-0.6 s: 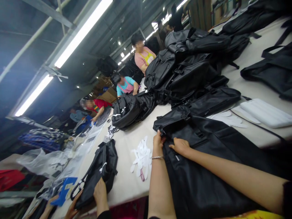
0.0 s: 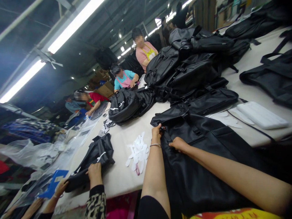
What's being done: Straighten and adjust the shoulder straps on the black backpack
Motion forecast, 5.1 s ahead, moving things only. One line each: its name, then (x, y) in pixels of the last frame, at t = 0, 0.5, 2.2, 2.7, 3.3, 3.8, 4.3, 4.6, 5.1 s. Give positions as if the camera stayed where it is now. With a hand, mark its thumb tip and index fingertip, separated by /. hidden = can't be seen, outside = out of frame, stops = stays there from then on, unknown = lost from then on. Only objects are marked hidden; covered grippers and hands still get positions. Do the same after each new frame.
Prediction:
black backpack: (201, 158) (198, 156) (202, 157) (201, 159) (202, 157) (200, 154) (200, 152) (199, 155) (196, 158)
right hand: (170, 146)/(173, 148) (173, 154)/(177, 158) (195, 130)/(201, 132) unknown

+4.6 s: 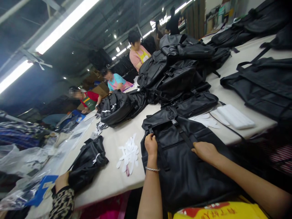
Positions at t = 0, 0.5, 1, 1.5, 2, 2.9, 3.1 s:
black backpack: (182, 155) (180, 158) (180, 157) (177, 160) (175, 160) (179, 156) (182, 157)
left hand: (156, 135)/(155, 133) (160, 140)/(157, 134) (152, 148)/(152, 142) (164, 174)/(167, 166) (165, 177)/(166, 170) (164, 167)/(166, 174) (164, 169)/(168, 176)
right hand: (193, 149)/(196, 149) (176, 139)/(175, 129) (184, 147)/(180, 137) (183, 174)/(179, 173) (178, 150)/(176, 149) (153, 132)/(155, 132) (153, 132)/(156, 132)

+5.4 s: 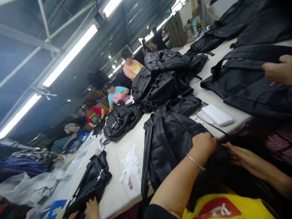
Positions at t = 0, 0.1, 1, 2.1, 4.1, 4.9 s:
left hand: (219, 139)/(212, 138) (191, 148)/(186, 141) (173, 162)/(173, 161) (168, 127)/(174, 130) (164, 121)/(167, 125) (147, 176)/(141, 173)
right hand: (227, 145)/(219, 145) (220, 151)/(217, 148) (188, 172)/(181, 167) (181, 140)/(182, 139) (195, 143)/(203, 150) (188, 172)/(197, 178)

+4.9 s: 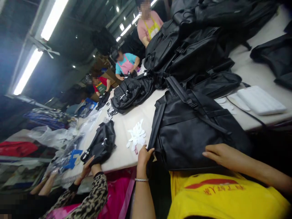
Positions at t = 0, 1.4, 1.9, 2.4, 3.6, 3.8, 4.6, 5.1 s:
black backpack: (194, 131) (191, 132) (189, 132) (190, 132) (190, 134) (189, 132) (187, 136) (181, 137)
left hand: (154, 147)/(149, 144) (157, 125)/(169, 123) (155, 113)/(157, 113) (148, 108)/(149, 110) (154, 108)/(157, 109) (155, 108)/(160, 109) (153, 110)/(159, 113) (168, 152)/(172, 146)
right hand: (204, 154)/(214, 160) (167, 139)/(166, 139) (168, 137)/(170, 141) (161, 132)/(167, 139) (159, 151)/(165, 157) (160, 151)/(167, 155) (155, 130)/(154, 128) (165, 131)/(163, 136)

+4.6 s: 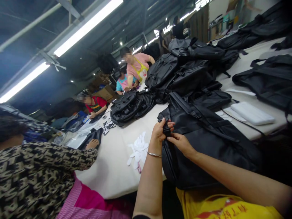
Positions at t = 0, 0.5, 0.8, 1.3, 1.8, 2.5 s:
black backpack: (203, 143) (203, 141) (193, 138) (195, 140) (192, 141) (186, 144)
left hand: (164, 118)/(170, 121) (192, 157)/(192, 152) (185, 167)/(186, 166) (189, 161)/(198, 162) (187, 159)/(192, 158) (182, 163)/(187, 160)
right hand: (168, 139)/(166, 137) (184, 136)/(182, 141) (190, 133)/(188, 131) (205, 168)/(198, 164) (201, 172)/(198, 171) (196, 175)/(193, 169)

